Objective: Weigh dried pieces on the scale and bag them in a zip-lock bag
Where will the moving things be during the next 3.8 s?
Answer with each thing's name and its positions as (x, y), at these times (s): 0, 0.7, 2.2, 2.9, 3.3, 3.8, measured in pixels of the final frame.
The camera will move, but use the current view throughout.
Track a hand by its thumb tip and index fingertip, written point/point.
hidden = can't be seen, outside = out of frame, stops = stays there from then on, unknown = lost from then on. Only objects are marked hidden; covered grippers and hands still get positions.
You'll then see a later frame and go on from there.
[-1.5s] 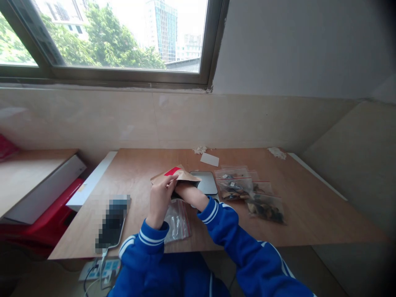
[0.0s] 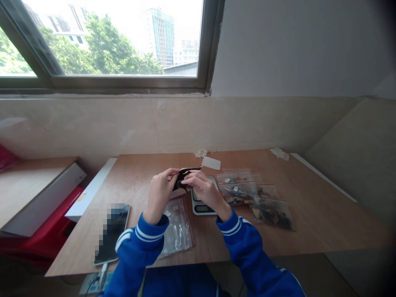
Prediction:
bunch of dark dried pieces: (183, 177) (187, 155) (206, 185) stops
left hand: (178, 173)/(181, 173) (178, 165)/(179, 165) (171, 167)/(171, 166) (173, 170)/(174, 169) (174, 172)/(175, 171) (175, 173)/(176, 172)
right hand: (190, 182)/(181, 185) (188, 167)/(184, 167) (211, 186)/(209, 179) (215, 178)/(212, 175) (221, 197)/(220, 194) (228, 201)/(227, 199)

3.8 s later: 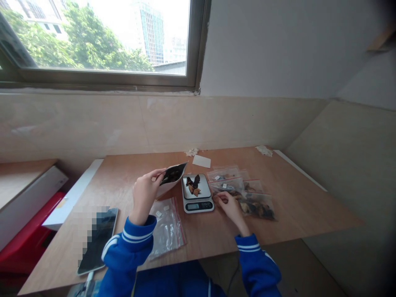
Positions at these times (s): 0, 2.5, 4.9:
left hand: (164, 173)/(165, 172) (165, 181)/(167, 178) (169, 178)/(170, 175)

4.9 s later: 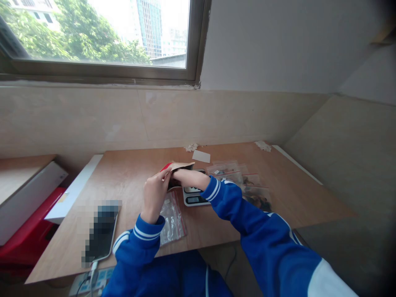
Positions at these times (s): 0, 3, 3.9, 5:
left hand: (170, 172)/(171, 169) (170, 181)/(172, 175) (164, 176)/(165, 172) (173, 183)/(174, 177)
right hand: (175, 180)/(172, 184) (168, 187)/(162, 187) (189, 173)/(187, 172) unknown

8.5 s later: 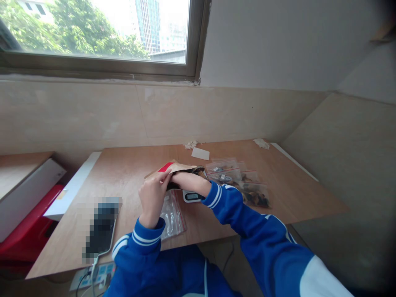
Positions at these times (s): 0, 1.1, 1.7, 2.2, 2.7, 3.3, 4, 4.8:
brown paper pouch with red label: (169, 173) (158, 160) stops
bunch of dark dried pieces: (199, 172) (199, 172) (199, 172) (199, 172) (199, 172) (199, 172) (196, 176) (191, 177)
clear zip-lock bag: (171, 216) (171, 216) (171, 216) (171, 210) (183, 199) (179, 193) (182, 191) (174, 191)
left hand: (169, 175)/(167, 171) (148, 181)/(144, 176) (176, 207)/(169, 211) (170, 205)/(170, 211) (166, 193)/(167, 202) (168, 182)/(172, 186) (175, 179)/(179, 179) (164, 181)/(170, 186)
right hand: (172, 181)/(165, 182) (204, 178)/(201, 175) (203, 210)/(197, 211) (180, 213)/(176, 214) (195, 192)/(194, 200) (199, 184)/(198, 176) (193, 176)/(192, 172) (186, 180)/(185, 171)

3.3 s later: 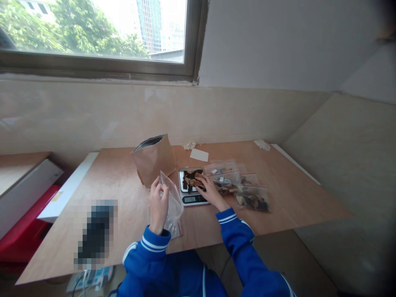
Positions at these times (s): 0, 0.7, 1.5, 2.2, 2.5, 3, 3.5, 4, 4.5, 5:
bunch of dark dried pieces: (192, 180) (191, 182) (187, 181) (190, 177) (191, 176) (183, 174) (171, 193) stops
left hand: (165, 185)/(169, 189) (172, 182)/(176, 182) (160, 184)/(167, 189) (165, 185)/(168, 191) (165, 185)/(169, 191) (169, 183)/(174, 188) (167, 187)/(171, 186) stops
right hand: (198, 187)/(197, 178) (190, 179)/(189, 175) (183, 183)/(183, 173) (187, 179)/(183, 176) (192, 175)/(187, 172) (184, 167)/(181, 163) (171, 188)/(165, 187) (185, 177)/(186, 170) (187, 167)/(186, 171) (167, 167)/(166, 169)

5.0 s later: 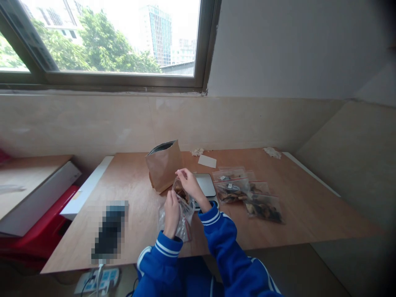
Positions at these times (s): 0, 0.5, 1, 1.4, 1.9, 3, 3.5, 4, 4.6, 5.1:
bunch of dark dried pieces: (181, 195) (180, 195) (188, 203) (183, 211) (185, 215) (192, 207) (194, 208) (190, 203) (182, 203) (181, 205)
clear zip-lock bag: (182, 200) (180, 199) (186, 197) (183, 205) (186, 209) (191, 202) (192, 203) (191, 201) (184, 201) (183, 202)
left hand: (174, 191)/(179, 192) (170, 191)/(175, 188) (167, 192)/(166, 188) (162, 193)/(166, 195) (165, 196)/(168, 196) (170, 196)/(172, 196) (176, 195)/(178, 195) (176, 195)/(176, 195) stops
right hand: (177, 171)/(176, 174) (188, 185)/(185, 183) (199, 196)/(191, 193) (205, 196)/(191, 196) (208, 195)/(199, 202) (214, 193)/(208, 194) (210, 193)/(205, 194) (201, 195)/(201, 185) (181, 191)/(177, 196) (181, 193)/(181, 197)

